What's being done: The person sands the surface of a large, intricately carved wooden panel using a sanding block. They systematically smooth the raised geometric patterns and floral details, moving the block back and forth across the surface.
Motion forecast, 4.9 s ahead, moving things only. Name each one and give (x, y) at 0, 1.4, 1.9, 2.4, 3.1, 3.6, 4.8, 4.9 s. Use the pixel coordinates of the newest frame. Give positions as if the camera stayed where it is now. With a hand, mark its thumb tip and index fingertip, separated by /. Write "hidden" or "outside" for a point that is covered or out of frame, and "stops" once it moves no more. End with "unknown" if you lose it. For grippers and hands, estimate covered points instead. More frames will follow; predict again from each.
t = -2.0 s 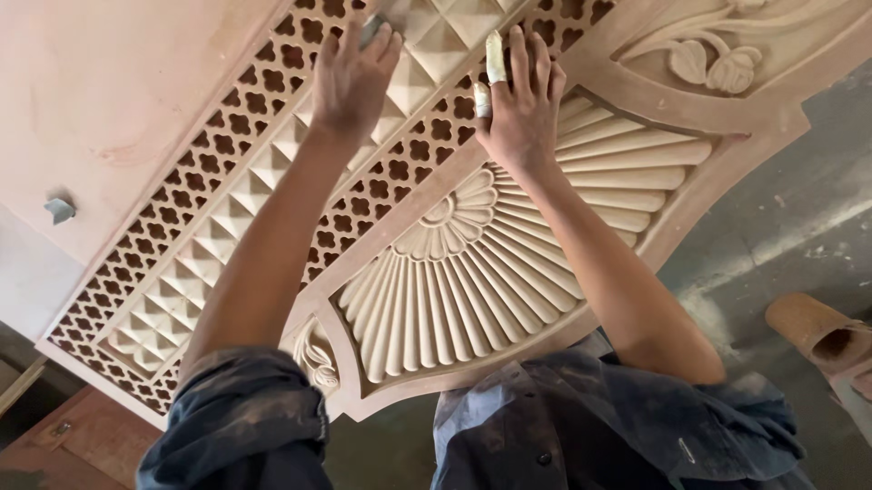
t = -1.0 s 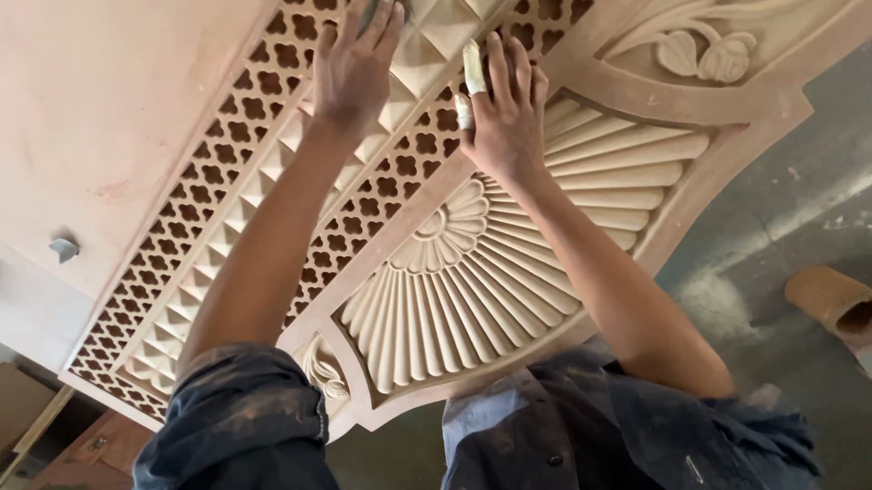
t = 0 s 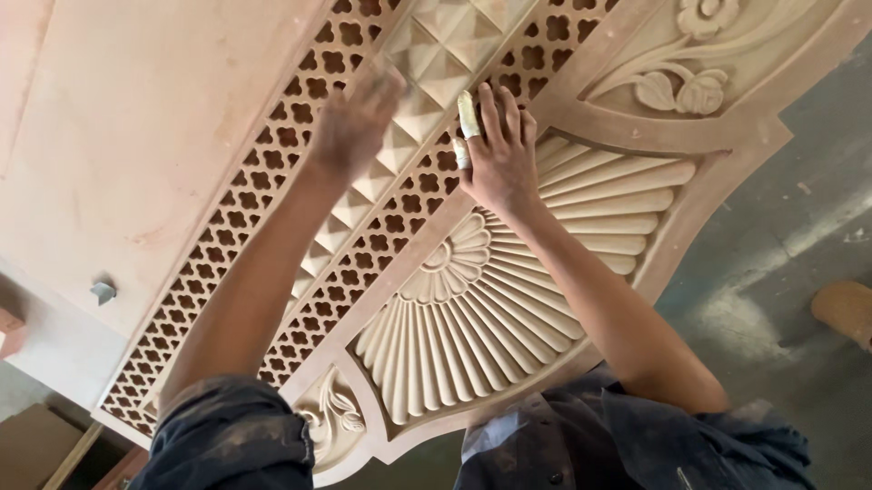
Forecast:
small worn grey sanding pad: (390, 76) (431, 113) (440, 114) (414, 83) (431, 100) (437, 85) (407, 62) (420, 82)
left hand: (365, 98)/(400, 77) (391, 119)/(439, 98) (404, 130)/(439, 100) (403, 101)/(434, 84) (418, 117)/(451, 93) (414, 101)/(443, 71) (394, 97)/(420, 71) (399, 93)/(425, 71)
right hand: (467, 165)/(468, 106) (474, 166)/(475, 106) (480, 169)/(484, 106) (479, 158)/(490, 103) (475, 173)/(480, 123) (480, 168)/(485, 109) (475, 153)/(486, 102) (475, 165)/(481, 109)

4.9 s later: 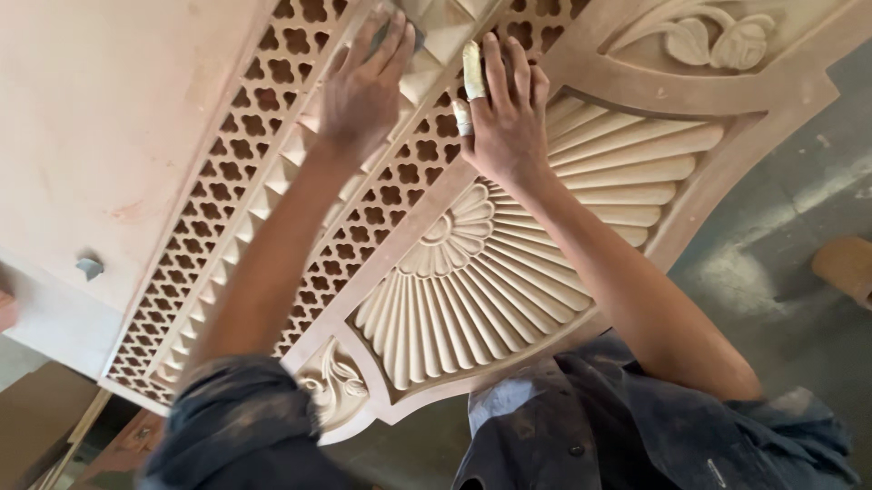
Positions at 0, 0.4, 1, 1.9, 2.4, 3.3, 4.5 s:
small worn grey sanding pad: (398, 35) (382, 19) (402, 46) outside (409, 5) outside outside
left hand: (374, 50)/(402, 22) (374, 51)/(402, 23) (369, 52)/(404, 30) (363, 50)/(401, 5) (390, 27)/outside outside outside
right hand: (465, 130)/(470, 66) (462, 125)/(471, 66) (456, 117)/(466, 58) (453, 108)/(465, 52) (468, 100)/(489, 27) outside outside

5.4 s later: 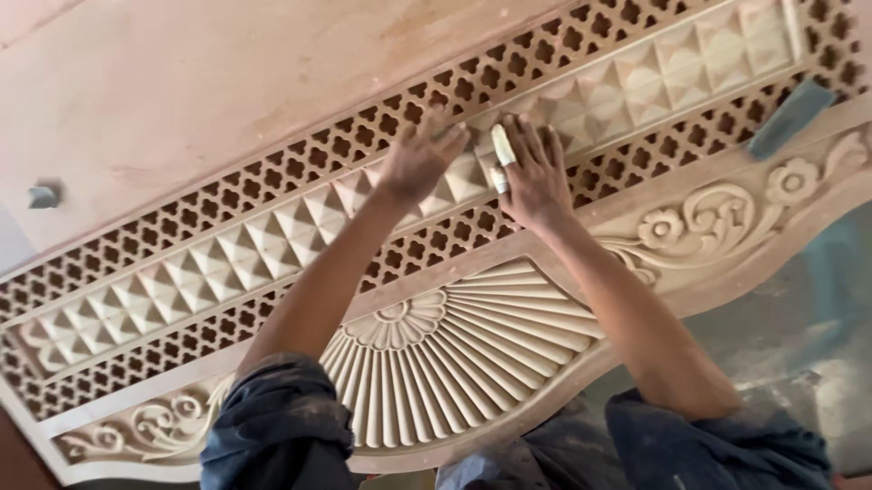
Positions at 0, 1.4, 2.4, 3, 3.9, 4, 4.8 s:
small worn grey sanding pad: (451, 133) (461, 142) (476, 145) (491, 167) (488, 144) (490, 152) (481, 164)
left hand: (452, 166)/(476, 146) (449, 167)/(486, 152) (466, 161)/(501, 152) (482, 178)/(496, 141) (487, 181)/(491, 139) (484, 194)/(492, 150) (452, 183)/(493, 171)
right hand: (499, 179)/(498, 128) (511, 175)/(508, 134) (528, 159)/(535, 118) (543, 160)/(527, 126) (518, 170)/(528, 130) (521, 169)/(527, 139) (522, 166)/(527, 138)

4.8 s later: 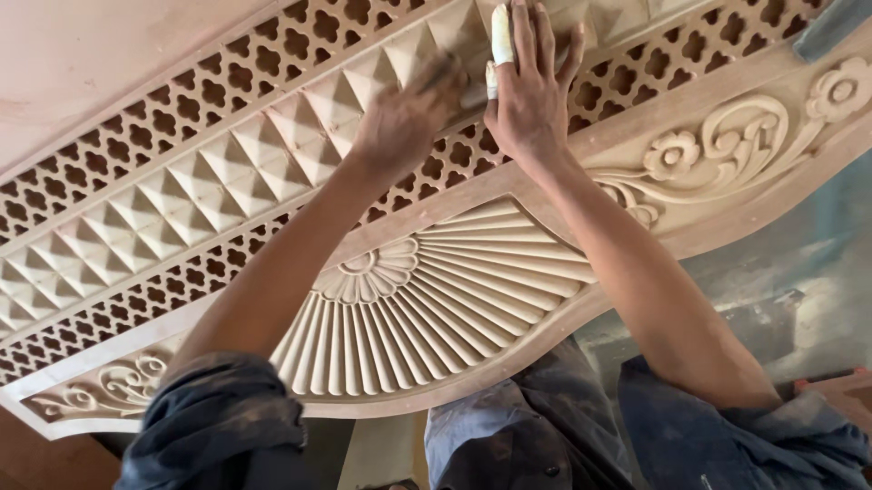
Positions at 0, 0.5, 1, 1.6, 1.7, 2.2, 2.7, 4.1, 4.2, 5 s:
small worn grey sanding pad: (443, 75) (446, 83) (443, 103) (467, 79) (442, 99) (435, 53) (438, 83) hidden hidden hidden
folded blue-grey sandpaper piece: hidden hidden hidden hidden hidden hidden hidden (590, 95) (579, 69) outside
left hand: (407, 103)/(459, 85) (426, 123)/(472, 91) (429, 133)/(466, 102) (438, 122)/(468, 94) (430, 120)/(463, 93) (426, 104)/(459, 71) (415, 93)/(458, 76) (591, 121)/(611, 116) (590, 106)/(583, 109) (469, 87)/(408, 63)

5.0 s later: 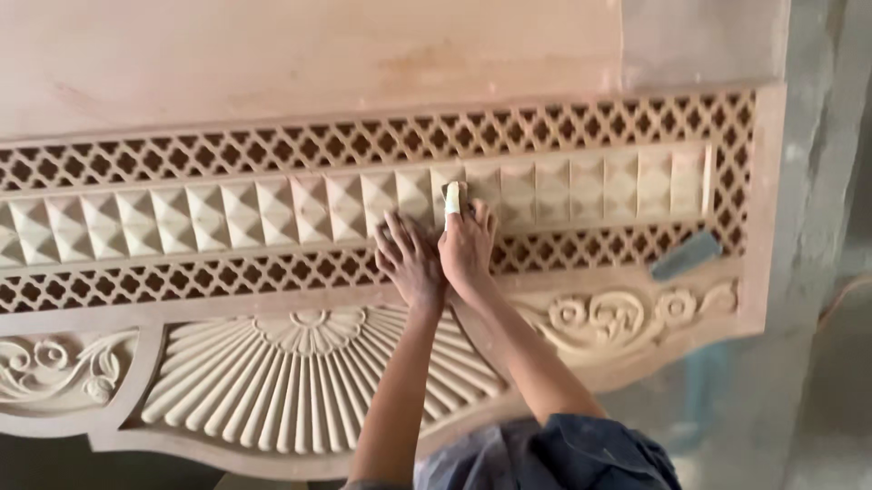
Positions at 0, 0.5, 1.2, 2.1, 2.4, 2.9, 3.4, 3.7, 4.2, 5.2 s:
folded blue-grey sandpaper piece: (454, 192) (455, 201) (454, 190) (463, 224) (468, 214) (472, 188) (465, 182) (465, 200) (463, 203) (466, 188)
right hand: (451, 210)/(450, 180) (452, 212)/(446, 177) (447, 211)/(446, 183) (467, 231)/(459, 206) (479, 225)/(462, 215) (468, 213)/(464, 218) (455, 211)/(446, 209) (456, 212)/(445, 206) (455, 216)/(443, 212) (475, 207)/(468, 207)

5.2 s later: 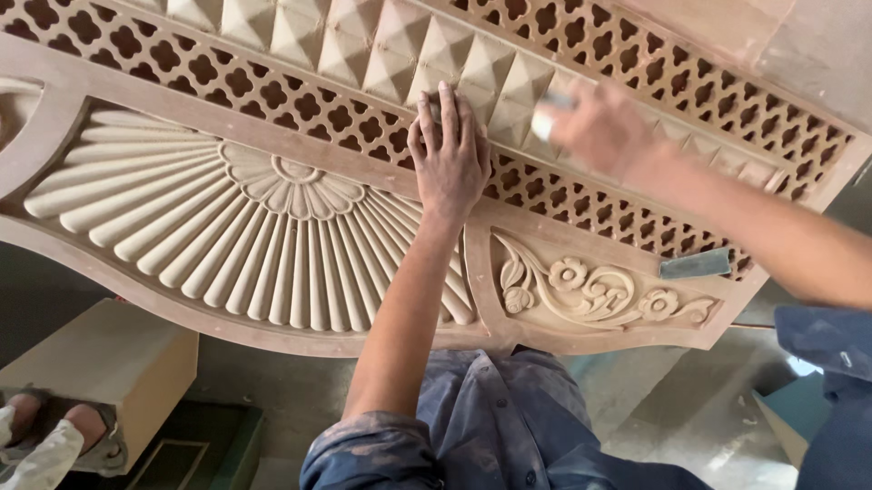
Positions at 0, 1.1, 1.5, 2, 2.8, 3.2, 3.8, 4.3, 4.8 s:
folded blue-grey sandpaper piece: (557, 105) (563, 110) (554, 132) (579, 94) (544, 124) (547, 133) (543, 130) (549, 143) (569, 148)
left hand: (479, 130)/(458, 92) (480, 126)/(456, 88) (500, 136)/(458, 90) (500, 140)/(457, 94) (494, 133)/(457, 91) (483, 132)/(457, 90) (485, 131)/(459, 92) (478, 124)/(457, 86) (479, 135)/(457, 99)
right hand: (556, 133)/(546, 129) (554, 140)/(547, 139) (557, 141)/(542, 129) (545, 124)/(539, 109) (538, 147)/(527, 144) (549, 166)/(526, 145) (541, 161)/(517, 136) (516, 181)/(527, 129) (538, 168)/(574, 120)

